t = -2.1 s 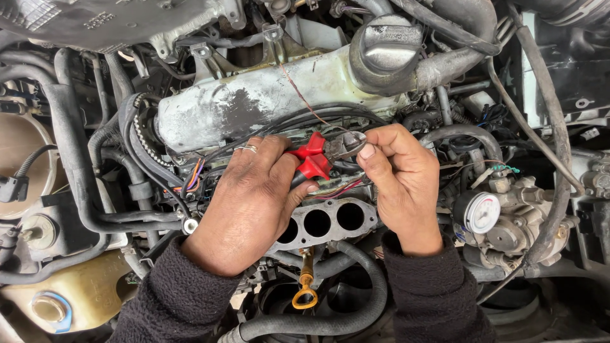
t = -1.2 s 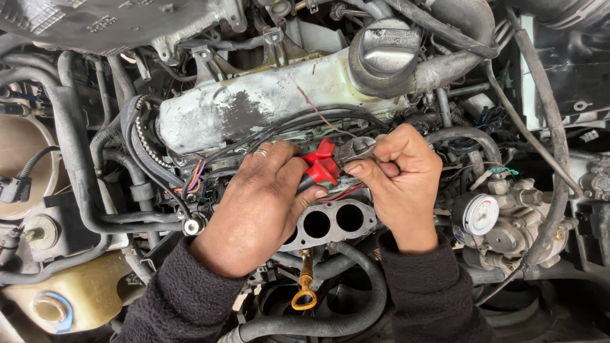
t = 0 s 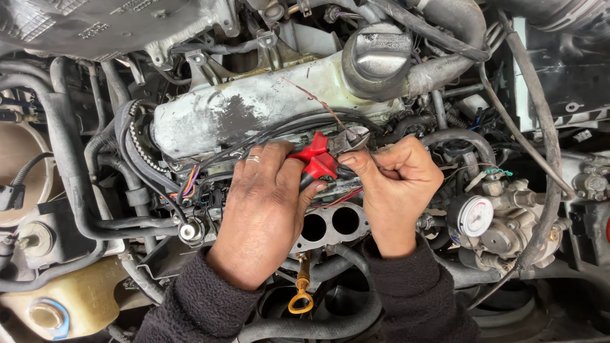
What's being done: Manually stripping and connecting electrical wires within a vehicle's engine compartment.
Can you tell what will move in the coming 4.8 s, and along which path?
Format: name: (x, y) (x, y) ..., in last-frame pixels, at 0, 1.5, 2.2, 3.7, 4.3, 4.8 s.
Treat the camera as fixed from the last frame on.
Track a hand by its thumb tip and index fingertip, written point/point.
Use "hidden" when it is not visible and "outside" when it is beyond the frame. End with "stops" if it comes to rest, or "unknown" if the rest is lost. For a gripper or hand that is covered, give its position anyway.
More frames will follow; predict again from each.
red-handled diagonal cutters: (317, 157) (299, 161) (300, 161) (304, 167) (305, 161) (260, 130)
thin dark wire with bare copper end: (355, 139) (329, 144) (331, 139) (333, 148) (353, 142) (337, 140)
left hand: (321, 191)/(302, 171) (300, 195)/(279, 173) (302, 196)/(281, 174) (305, 201)/(286, 181) (308, 195)/(289, 172) (286, 164)/(271, 144)
right hand: (347, 152)/(378, 173) (346, 150)/(348, 151) (345, 151)/(353, 154) (339, 170)/(362, 160) (338, 159)/(367, 172) (341, 151)/(349, 154)

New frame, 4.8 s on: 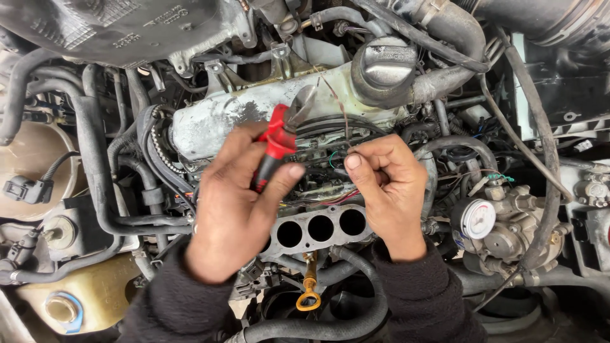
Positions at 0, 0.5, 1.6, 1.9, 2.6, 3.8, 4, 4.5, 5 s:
red-handled diagonal cutters: (277, 136) (158, 74) (112, 135) (281, 137) (274, 166) (285, 181) (283, 181) (294, 181) (302, 181)
thin dark wire with bare copper end: (347, 146) (337, 153) (329, 158) (329, 159) (343, 142) (334, 156) (335, 156) (331, 159) (337, 154)
left hand: (301, 168)/(287, 149) (240, 93)/(248, 109) (169, 132)/(188, 147) (324, 157)/(322, 149) (303, 183)/(297, 172) (289, 211)/(272, 185) (287, 213)/(272, 188) (304, 211)/(284, 194) (309, 212)/(291, 190)
right hand: (351, 156)/(358, 159) (342, 163)/(349, 167) (339, 167)/(343, 168) (336, 167)/(343, 168) (351, 158)/(349, 156) (336, 176)/(345, 167) (329, 178)/(349, 170) (327, 172)/(346, 175) (331, 176)/(348, 160)

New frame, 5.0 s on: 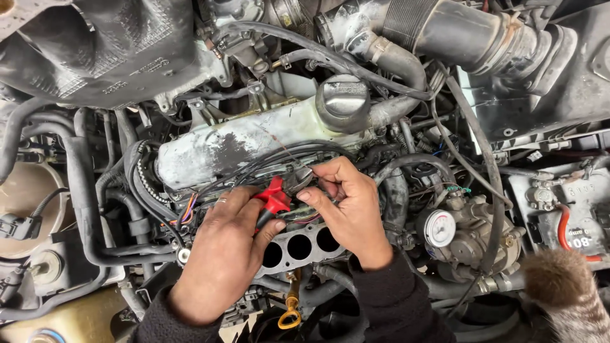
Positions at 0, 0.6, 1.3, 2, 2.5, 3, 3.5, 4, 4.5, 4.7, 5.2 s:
red-handled diagonal cutters: (274, 197) (275, 195) (275, 193) (255, 180) (184, 188) (167, 180) (207, 158) (197, 157) (218, 239) (243, 229) (254, 225)
thin dark wire with bare copper end: (305, 171) (302, 170) (311, 174) (312, 175) (317, 182) (302, 179) (293, 191) (271, 192) (286, 191) (286, 193) (287, 198)
left hand: (281, 225)/(264, 205) (281, 222)/(261, 213) (283, 219)/(266, 201) (267, 204)/(248, 194) (182, 201)/(179, 198) (219, 207)/(206, 188) (256, 180)/(251, 178) (245, 185)/(240, 181) (238, 257)/(216, 241) (255, 255)/(234, 232) (267, 252)/(245, 229)
right hand: (300, 191)/(315, 176) (301, 188)/(316, 178) (302, 181)/(323, 189) (302, 181)/(332, 197) (305, 178)/(336, 199) (304, 182)/(321, 192) (300, 193)/(312, 195) (282, 200)/(285, 188) (294, 195)/(298, 192) (294, 197)/(300, 191) (292, 203)/(298, 193)

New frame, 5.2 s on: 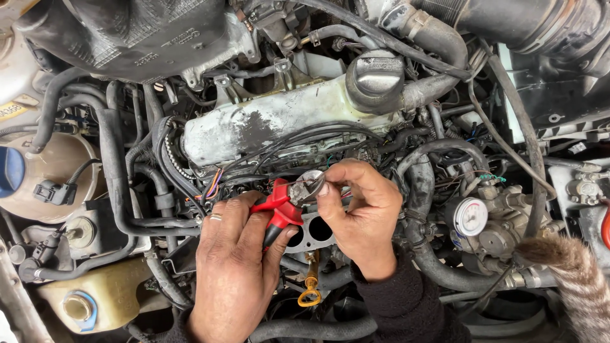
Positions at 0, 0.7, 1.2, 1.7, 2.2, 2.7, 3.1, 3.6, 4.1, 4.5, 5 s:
red-handled diagonal cutters: (280, 205) (283, 198) (287, 189) (226, 182) (248, 168) (290, 169) (124, 130) (231, 186) (251, 201) outside outside
thin dark wire with bare copper end: (315, 180) (330, 179) (334, 172) (333, 178) (311, 187) (314, 187) (349, 163) (330, 183) (332, 193) (340, 172) (336, 178)
left hand: (291, 233)/(271, 209) (292, 226)/(277, 198) (297, 222)/(282, 196) (224, 203)/(209, 187) (289, 206)/(276, 172) (304, 207)/(295, 177) (195, 168)/(186, 170) (257, 200)/(241, 181) (212, 217)/(221, 190) outside/(86, 337) outside
right hand: (320, 185)/(326, 176) (320, 195)/(345, 187) (320, 189)/(352, 189) (324, 185)/(362, 195) (310, 192)/(327, 188) (315, 191)/(319, 180) (342, 171)/(346, 169) (333, 177)/(336, 170) (343, 182)/(344, 183) (352, 173)/(353, 173) (362, 157)/(362, 160)

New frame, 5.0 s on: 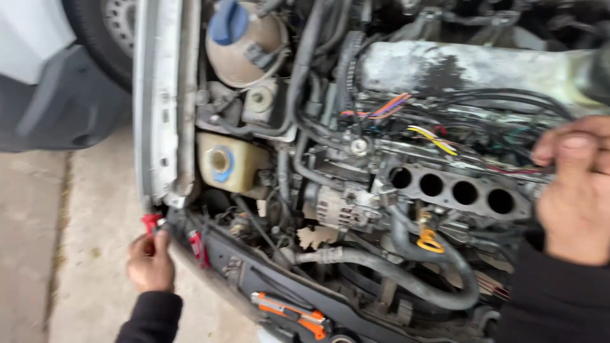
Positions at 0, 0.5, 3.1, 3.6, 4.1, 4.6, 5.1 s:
red-handled diagonal cutters: (152, 227) (159, 211) (170, 211) stops
thin dark wire with bare copper end: (547, 149) (546, 152) (544, 149) (497, 145) (502, 150) (505, 153) (506, 153)
short black heat-shrink tube: hidden (201, 236) hidden (382, 106) (432, 128) (440, 137) (461, 152)
left hand: (164, 234)/(156, 239) (173, 224)/(162, 229) unknown
right hand: (576, 143)/(561, 149) (582, 133)/(581, 138) (564, 137)/(562, 139) (510, 152)/(513, 147) (507, 159)/(513, 156) (513, 158)/(509, 156) (508, 163)/(502, 166)

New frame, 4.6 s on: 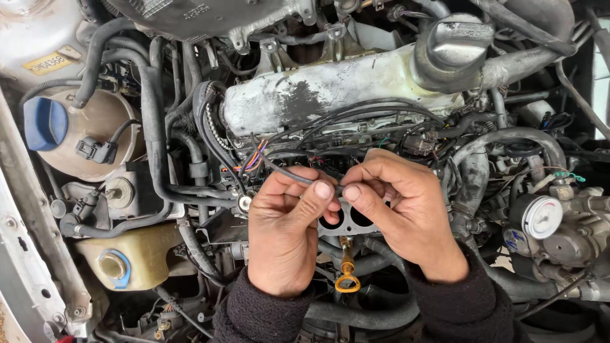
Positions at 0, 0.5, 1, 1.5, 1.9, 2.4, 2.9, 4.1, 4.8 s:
thin dark wire with bare copper end: (341, 188) (344, 186) (333, 188) (328, 196) (326, 201) (338, 196) (353, 181) stops
short black heat-shrink tube: (297, 178) (312, 195) (314, 189) (317, 195) (319, 200) (326, 193) (332, 186) (342, 185) (340, 181)
left hand: (319, 186)/(315, 175) (330, 210)/(327, 183) (307, 193)/(304, 177) (313, 200)/(311, 184) (319, 204)/(318, 190) (331, 208)/(332, 194) (326, 197)/(322, 182) (336, 189)/(334, 178) (333, 188)/(332, 176)
right hand: (346, 193)/(348, 187) (346, 198)/(348, 196) (344, 190)/(341, 191) (338, 209)/(330, 202) (336, 213)/(331, 204) (338, 208)/(343, 201) (361, 187)/(364, 176) (362, 186)/(368, 172) (364, 189)/(368, 173)

